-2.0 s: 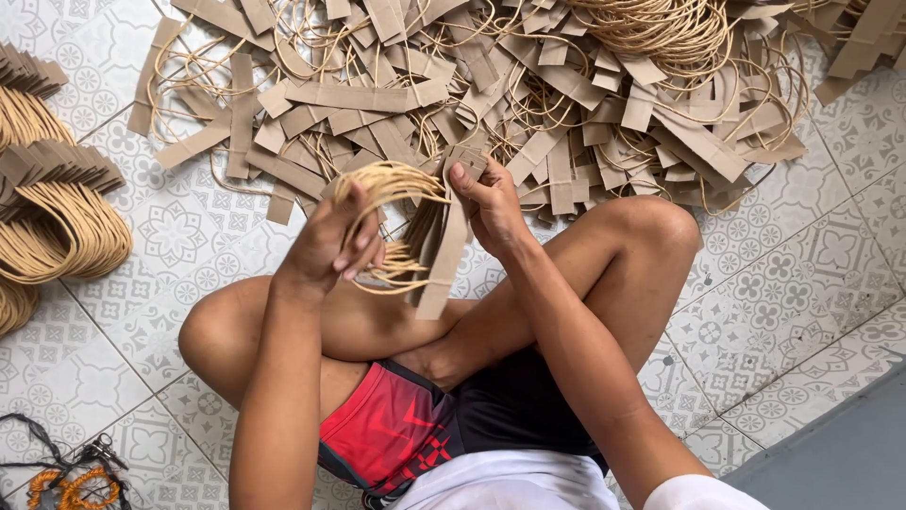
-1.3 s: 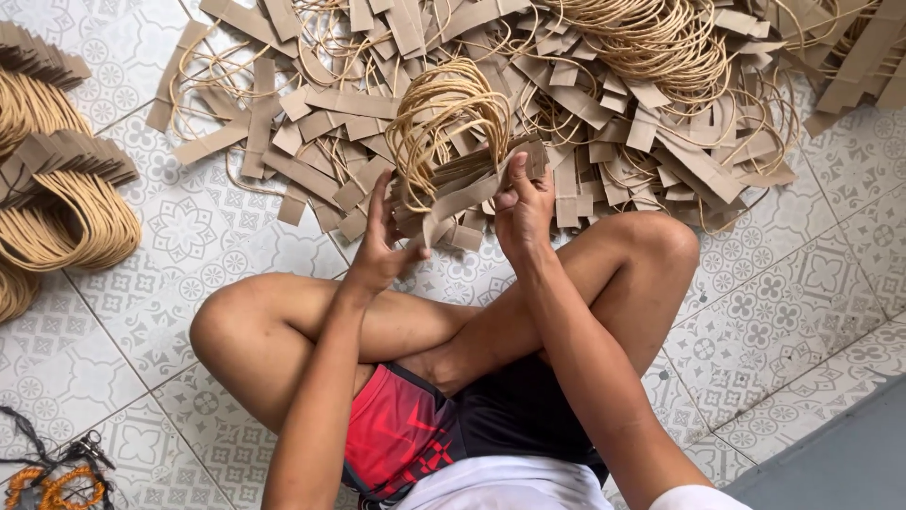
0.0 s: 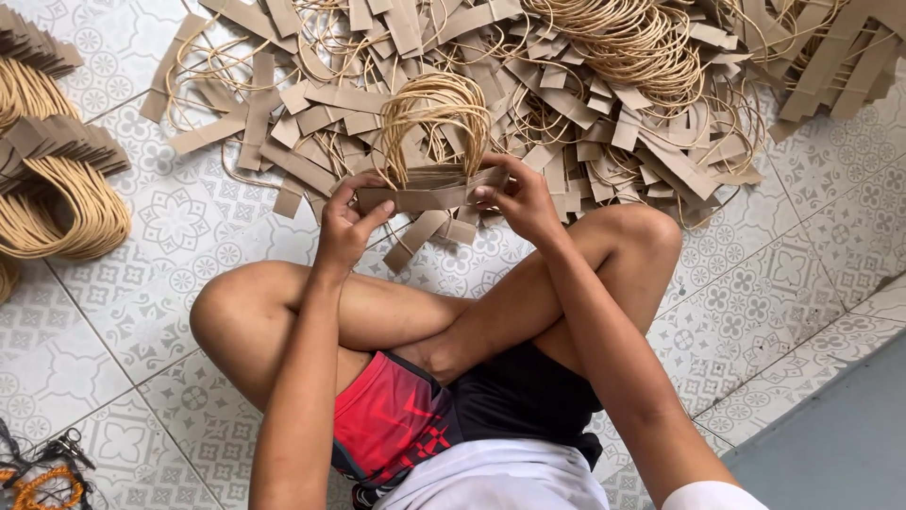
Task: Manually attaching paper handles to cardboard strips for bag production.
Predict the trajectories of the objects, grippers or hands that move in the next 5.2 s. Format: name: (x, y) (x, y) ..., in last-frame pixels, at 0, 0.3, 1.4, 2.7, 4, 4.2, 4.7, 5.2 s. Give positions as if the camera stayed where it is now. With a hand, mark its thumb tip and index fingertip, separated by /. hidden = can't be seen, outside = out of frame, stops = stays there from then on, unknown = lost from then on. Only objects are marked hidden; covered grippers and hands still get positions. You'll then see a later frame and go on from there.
bundle of paper handles with cardboard strips: (429, 156) (427, 155) (432, 153) (418, 144) (432, 215) (445, 236) (439, 230) (429, 226)
left hand: (394, 204)/(381, 179) (391, 194)/(373, 173) (392, 198)/(379, 186) (429, 159)/(365, 154) (426, 223)/(425, 212) (448, 238)/(446, 233) (443, 239)/(442, 242) (421, 217)/(422, 229)
right hand: (476, 191)/(479, 157) (466, 184)/(467, 160) (475, 183)/(482, 161) (455, 198)/(471, 181) (460, 195)/(463, 177) (466, 201)/(463, 147) (471, 198)/(465, 181) (457, 201)/(468, 206)

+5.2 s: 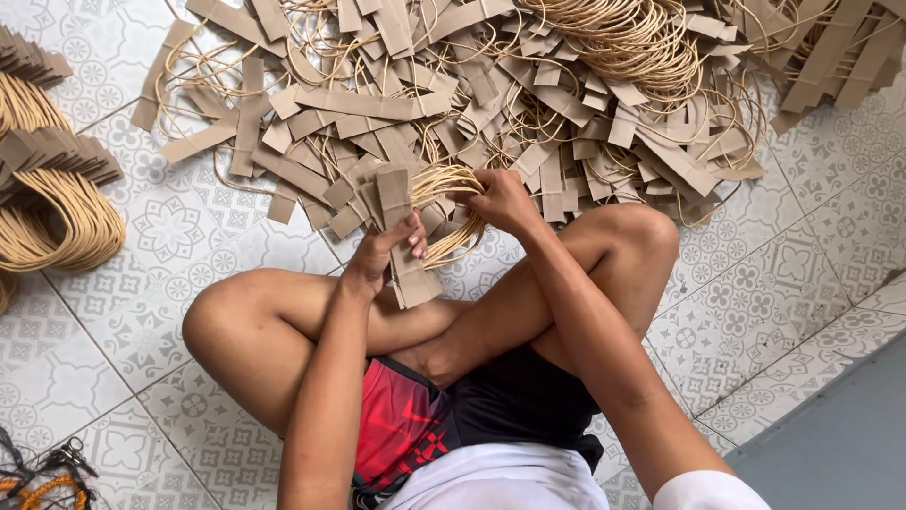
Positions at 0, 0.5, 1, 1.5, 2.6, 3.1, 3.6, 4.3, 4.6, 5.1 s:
bundle of paper handles with cardboard strips: (420, 227) (418, 230) (419, 231) (420, 233) (437, 237) (443, 243) (440, 251) (426, 234) (421, 229) (430, 255)
left hand: (412, 217)/(414, 229) (405, 215)/(412, 223) (415, 217)/(417, 229) (419, 218)/(427, 223) (450, 264)/(451, 243) (417, 259)/(454, 252) (427, 282)/(452, 264) (412, 246)/(423, 227) (403, 237)/(415, 215) (441, 238)/(428, 155)
right hand: (449, 201)/(460, 205) (449, 214)/(451, 200) (453, 203)/(452, 180) (457, 214)/(450, 180) (458, 209)/(450, 171) (449, 193)/(455, 184) (446, 195)/(452, 192) (458, 204)/(468, 207) (471, 170)/(479, 196) (435, 222)/(447, 222)

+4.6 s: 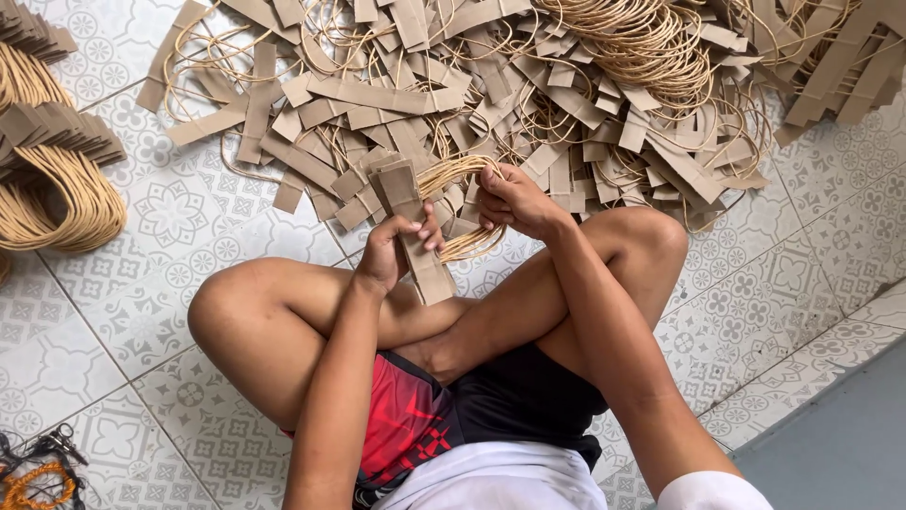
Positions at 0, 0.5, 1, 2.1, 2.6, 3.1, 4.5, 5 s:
bundle of paper handles with cardboard strips: (432, 222) (440, 249) (427, 225) (413, 211) (392, 203) (395, 208) (425, 222) (423, 233)
paper handle with cardboard strip: hidden hidden hidden (470, 216) (455, 213) (431, 210) hidden hidden
left hand: (414, 230)/(426, 208) (453, 232)/(445, 148) (420, 195)/(435, 177) (337, 178)/(360, 201) (335, 164)/(355, 173) (382, 183)/(394, 188) (404, 237)/(402, 272) (377, 252)/(385, 283)
right hand: (485, 164)/(492, 191) (447, 216)/(458, 216) (454, 217)/(450, 189) (482, 212)/(487, 197) (464, 232)/(455, 202) (436, 214)/(452, 199) (431, 207)/(459, 142) (437, 226)/(421, 188)

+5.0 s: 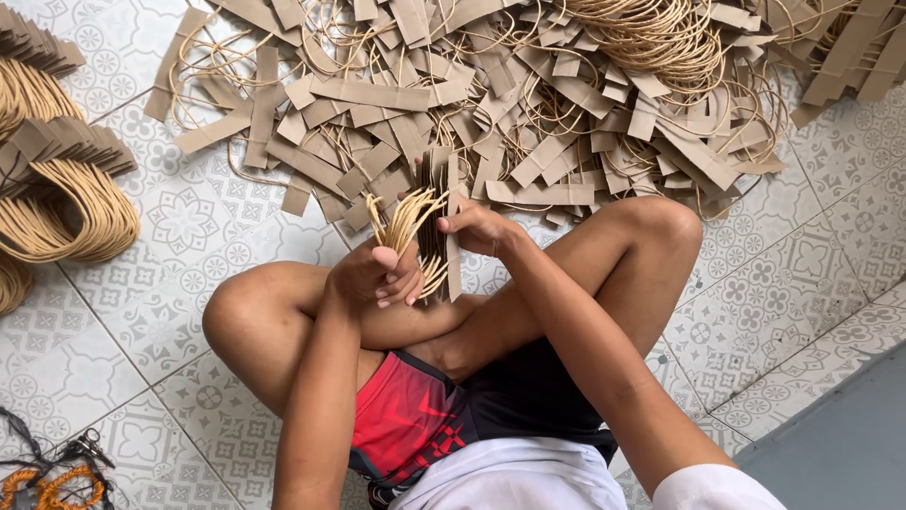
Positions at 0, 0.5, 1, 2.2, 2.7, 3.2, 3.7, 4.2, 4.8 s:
bundle of paper handles with cardboard strips: (422, 229) (423, 227) (433, 209) (432, 192) (385, 177) (377, 190) (376, 188) (376, 192) (422, 193)
paper handle with cardboard strip: hidden hidden hidden hidden (477, 174) (445, 150) (417, 170) (383, 160) hidden
left hand: (375, 249)/(385, 280) (374, 239)/(382, 269) (385, 201)/(377, 147) (371, 201)/(384, 170) (331, 179)/(324, 153) (330, 187)/(313, 162) (365, 181)/(347, 155) (370, 189)/(345, 145) (411, 217)/(419, 176)
right hand: (436, 221)/(420, 184) (431, 213)/(420, 198) (434, 208)/(446, 181) (433, 169)/(446, 156) (470, 149)/(481, 122) (479, 112)/(474, 111) (407, 205)/(412, 199) (420, 177)/(429, 184) (422, 198)/(451, 131)

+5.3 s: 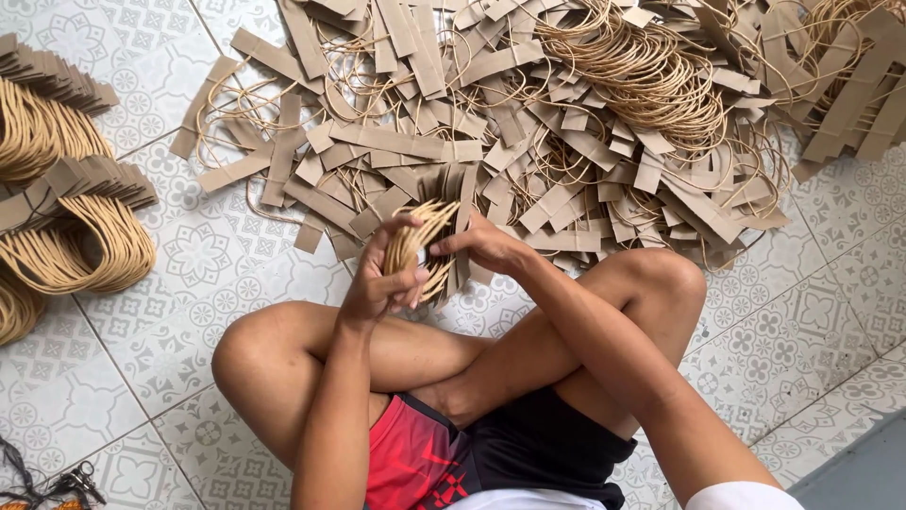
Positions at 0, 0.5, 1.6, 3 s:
bundle of paper handles with cardboard strips: (432, 234) (429, 223) (448, 226) (408, 221)
left hand: (425, 273)/(417, 218) (383, 239)/(383, 204) (391, 233)/(389, 201) (348, 216)/(368, 237)
right hand: (429, 253)/(422, 216) (428, 253)/(439, 199) (445, 235)/(455, 225) (505, 212)/(508, 208)

